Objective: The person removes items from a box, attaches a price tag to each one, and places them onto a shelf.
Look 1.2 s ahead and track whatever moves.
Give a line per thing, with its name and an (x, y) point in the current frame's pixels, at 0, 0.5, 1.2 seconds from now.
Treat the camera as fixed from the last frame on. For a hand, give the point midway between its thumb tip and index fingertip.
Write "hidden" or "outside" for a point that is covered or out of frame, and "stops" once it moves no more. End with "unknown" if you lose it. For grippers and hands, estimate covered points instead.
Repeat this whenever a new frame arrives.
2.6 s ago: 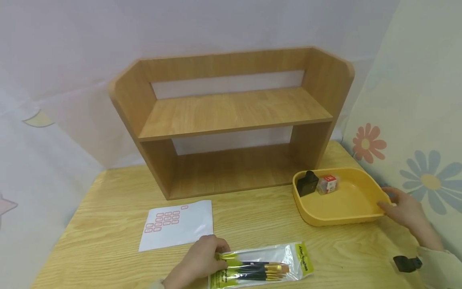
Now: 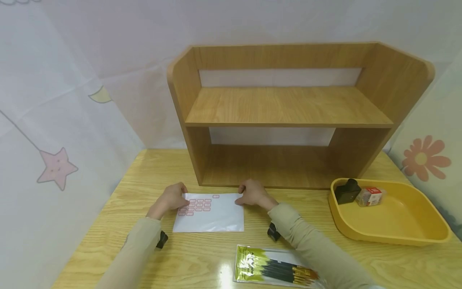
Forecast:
white sheet of price labels: (210, 213) (211, 214) (224, 203)
small red-bordered price label: (193, 201) (193, 202) (204, 192)
left hand: (182, 199) (181, 198) (191, 195)
right hand: (232, 199) (235, 199) (246, 173)

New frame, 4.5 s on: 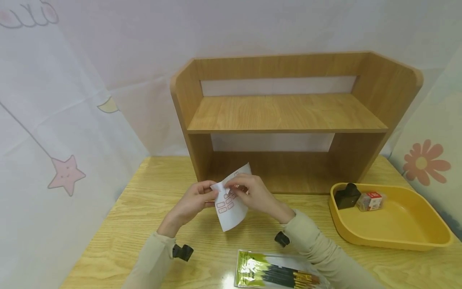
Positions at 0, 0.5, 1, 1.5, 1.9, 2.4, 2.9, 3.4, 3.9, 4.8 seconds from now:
white sheet of price labels: (232, 199) (237, 205) (230, 206) (220, 211) (214, 215) stops
small red-bordered price label: (226, 187) (230, 189) (240, 185) (258, 192) (271, 201) (281, 213) (285, 224) (278, 239) (278, 250) (280, 260)
left hand: (215, 192) (216, 193) (203, 195) (185, 200) (180, 202) (182, 198) (231, 208) (265, 234) (270, 252) (270, 263)
right hand: (223, 189) (225, 190) (235, 184) (253, 191) (265, 201) (277, 214) (281, 225) (275, 239) (275, 250) (278, 260)

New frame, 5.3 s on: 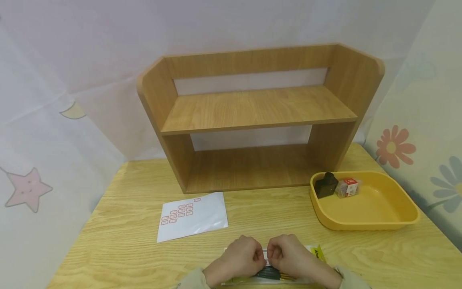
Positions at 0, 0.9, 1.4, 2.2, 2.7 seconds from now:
left hand: (255, 265) (259, 261) (264, 266) (222, 217) (167, 163)
right hand: (265, 260) (263, 263) (262, 266) (277, 261) (292, 261)

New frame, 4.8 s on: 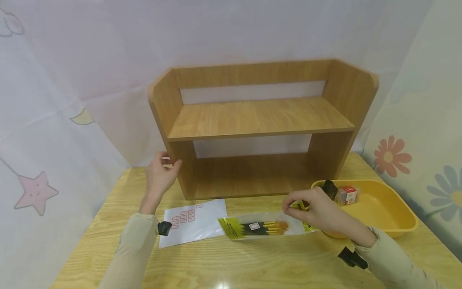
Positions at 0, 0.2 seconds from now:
pack of paintbrushes: (266, 226) (268, 214)
small red-bordered price label: (254, 226) (259, 217)
right hand: (279, 212) (277, 197)

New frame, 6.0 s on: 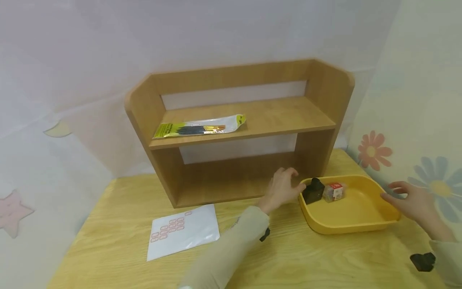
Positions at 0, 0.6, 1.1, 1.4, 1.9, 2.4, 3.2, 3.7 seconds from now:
black ink bottle: (313, 191) (315, 190) (319, 191) (326, 189) (321, 194) (275, 236) (257, 253) (256, 257)
left hand: (295, 181) (304, 194) (306, 195) (315, 195) (312, 198) (267, 237) (248, 256) (240, 251)
right hand: (379, 191) (383, 201) (383, 202) (383, 202) (386, 201) (384, 199) (385, 199) (371, 174)

